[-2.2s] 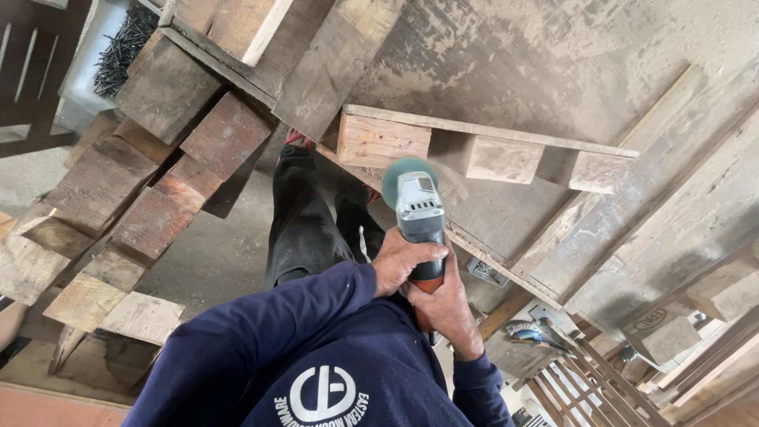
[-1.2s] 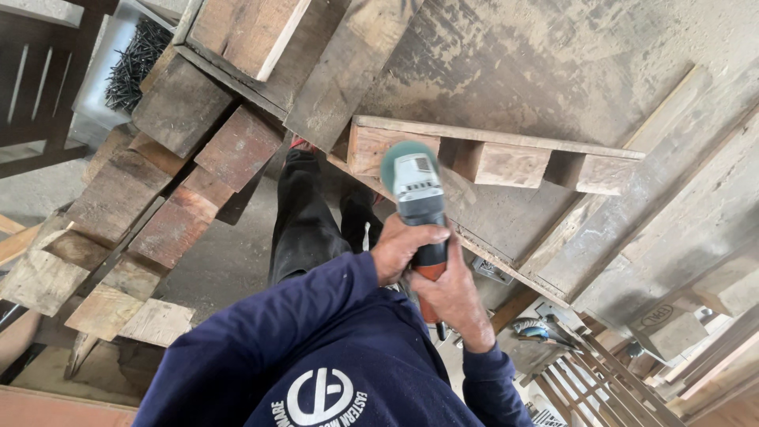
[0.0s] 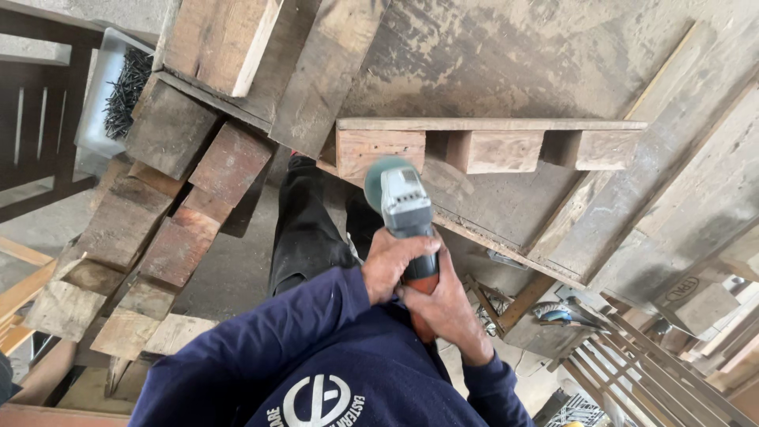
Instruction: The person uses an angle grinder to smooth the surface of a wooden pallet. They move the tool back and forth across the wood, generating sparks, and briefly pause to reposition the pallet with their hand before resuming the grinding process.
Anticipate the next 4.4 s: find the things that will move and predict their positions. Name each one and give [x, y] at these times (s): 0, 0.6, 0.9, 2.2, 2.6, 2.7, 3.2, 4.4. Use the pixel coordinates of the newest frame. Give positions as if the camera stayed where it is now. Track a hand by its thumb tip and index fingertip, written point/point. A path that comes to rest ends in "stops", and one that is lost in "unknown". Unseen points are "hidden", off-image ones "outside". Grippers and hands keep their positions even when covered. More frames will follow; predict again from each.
orange and grey angle grinder: [410, 225] [410, 211] [389, 223] [386, 206] [425, 207] [446, 206] [369, 236] [610, 233]
left hand: [433, 238]/[435, 232] [428, 232]/[430, 229] [412, 243]/[412, 236] [408, 221]/[413, 210] [448, 224]/[452, 215] [468, 226]/[471, 220] [390, 250]/[393, 237] [532, 327]/[541, 268]
right hand: [397, 286]/[428, 223] [394, 277]/[420, 230] [384, 292]/[413, 227] [380, 267]/[419, 202] [413, 267]/[451, 212] [424, 262]/[455, 222] [372, 295]/[401, 227] [572, 273]/[581, 238]

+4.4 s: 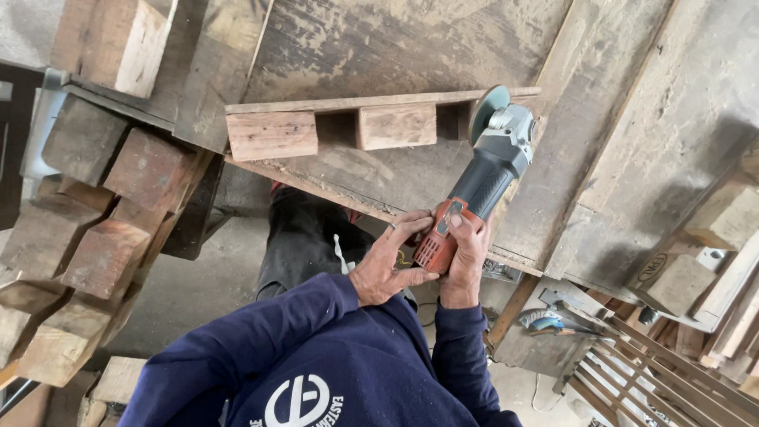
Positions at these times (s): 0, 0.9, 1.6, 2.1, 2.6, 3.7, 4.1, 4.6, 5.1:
orange and grey angle grinder: [484, 180] [513, 194] [576, 173] [578, 150] [578, 137] [558, 145] [545, 153] [560, 152] [524, 169]
pallet plank with three wooden blocks: [387, 122] [421, 128] [387, 144] [398, 78] [420, 75] [440, 58] [411, 89] [393, 120] [392, 127]
left hand: [432, 281]/[430, 222] [460, 159]/[458, 145] [458, 129]/[456, 119] [458, 34]/[445, 25] [487, 35]/[478, 29] [431, 43]/[413, 37] [430, 98]/[430, 37] [403, 140]/[403, 84] [400, 148]/[402, 96]
right hand: [455, 221]/[471, 195] [478, 214]/[504, 200] [549, 188]/[571, 179] [558, 163]/[572, 154] [560, 156]/[568, 141] [533, 172]/[556, 152] [524, 179]/[547, 156] [530, 179]/[540, 162] [493, 202]/[506, 182]

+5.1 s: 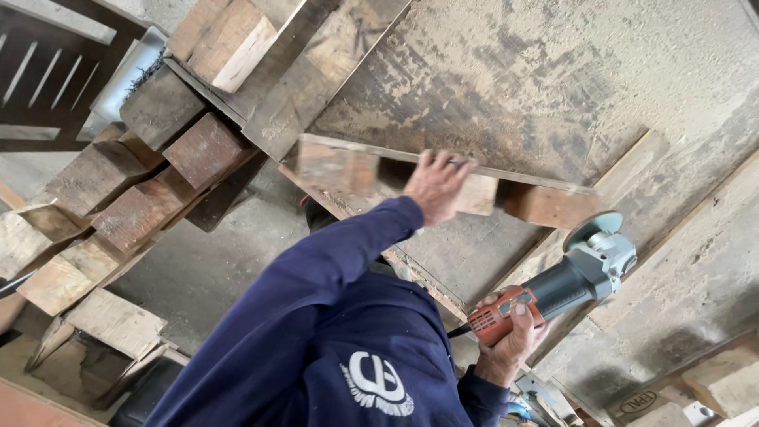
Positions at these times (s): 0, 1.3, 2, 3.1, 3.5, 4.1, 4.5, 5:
orange and grey angle grinder: [562, 285] [597, 356] [592, 335] [517, 317] [471, 251] [596, 319] [650, 300] [605, 306]
pallet plank with three wooden blocks: [446, 184] [460, 202] [444, 194] stops
left hand: [446, 205]/[465, 158] [554, 241]/[574, 188] outside outside outside [577, 425]/[597, 408] [561, 360]/[591, 347] [570, 338]/[560, 294]
right hand: [518, 306]/[540, 287] [561, 371]/[581, 353] [562, 363]/[593, 326] [477, 332]/[528, 327] [445, 299]/[478, 252] [573, 351]/[596, 322] [613, 316]/[633, 301] [568, 323]/[620, 307]

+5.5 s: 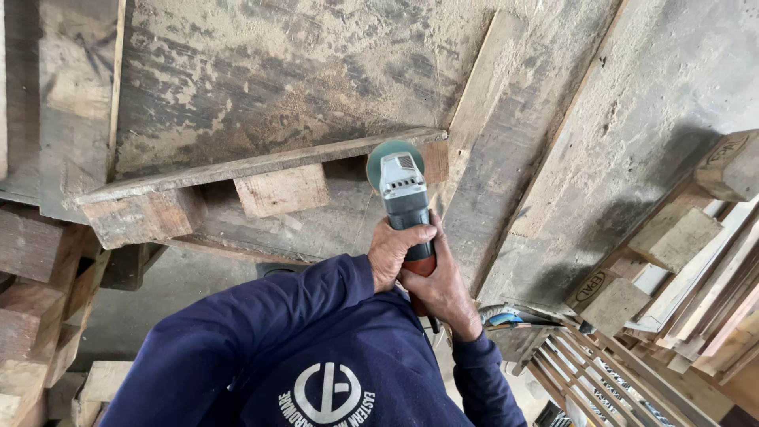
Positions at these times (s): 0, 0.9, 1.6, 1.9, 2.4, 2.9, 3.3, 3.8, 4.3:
orange and grey angle grinder: [408, 216] [403, 211] [436, 211] [410, 221] [414, 223] [407, 220] [399, 213] [400, 223] [400, 220]
left hand: [431, 231]/[430, 221] [425, 227]/[425, 217] [458, 227]/[454, 215] [431, 233]/[429, 223] [433, 236]/[434, 226] [429, 239]/[428, 230] [420, 239]/[423, 231] stops
right hand: [399, 271]/[432, 210] [398, 267]/[432, 207] [420, 264]/[453, 216] [397, 277]/[434, 217] [402, 278]/[434, 218] [395, 277]/[430, 216] stops

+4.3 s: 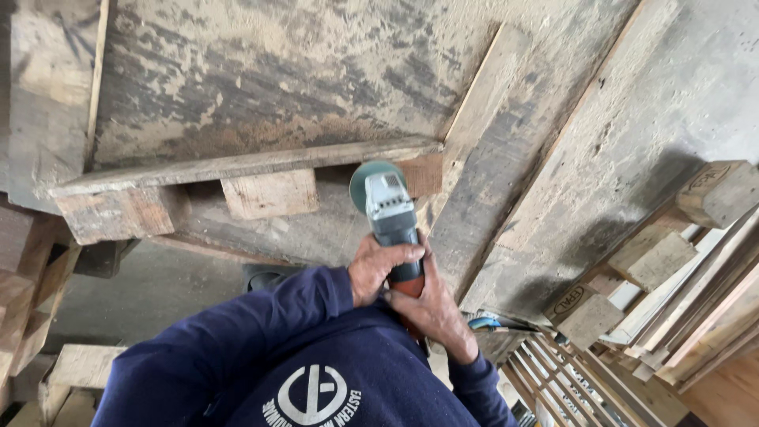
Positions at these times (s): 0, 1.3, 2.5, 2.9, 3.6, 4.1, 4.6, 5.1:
orange and grey angle grinder: [395, 231] [446, 218] [445, 225] [449, 218] [414, 222] [460, 211] [396, 219] [420, 223]
left hand: [417, 249]/[418, 238] [465, 235]/[466, 222] [464, 244]/[462, 233] [467, 246]/[465, 238] [434, 246]/[434, 235] [477, 229]/[477, 216] [416, 237]/[419, 226] [436, 240]/[441, 231]
right hand: [390, 293]/[422, 227] [428, 265]/[467, 214] [425, 273]/[455, 230] [427, 275]/[457, 231] [408, 283]/[442, 222] [438, 258]/[483, 211] [384, 278]/[425, 213] [403, 280]/[443, 223]

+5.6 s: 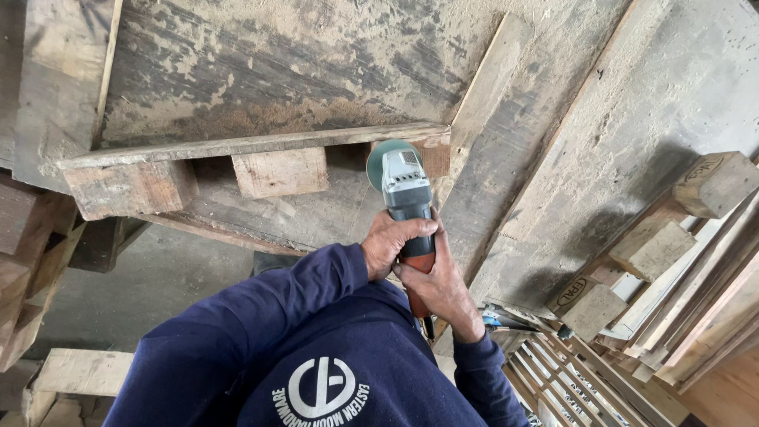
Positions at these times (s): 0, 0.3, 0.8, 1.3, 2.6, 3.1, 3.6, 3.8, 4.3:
orange and grey angle grinder: [410, 210] [408, 228] [417, 218] [423, 206] [408, 217] [426, 242] [434, 240] [406, 242] [426, 245]
left hand: [430, 229]/[432, 222] [431, 244]/[432, 234] [437, 234]/[437, 225] [443, 228]/[442, 221] [428, 233]/[431, 227] [446, 260]/[447, 246] [450, 258]/[448, 238] [427, 265]/[428, 249] [444, 262]/[444, 246]
right hand: [400, 272]/[436, 216] [395, 283]/[429, 221] [404, 272]/[432, 222] [409, 263]/[442, 209] [401, 277]/[432, 219] [412, 290]/[446, 234] [415, 285]/[454, 238] [396, 293]/[430, 237] [410, 287]/[447, 237]

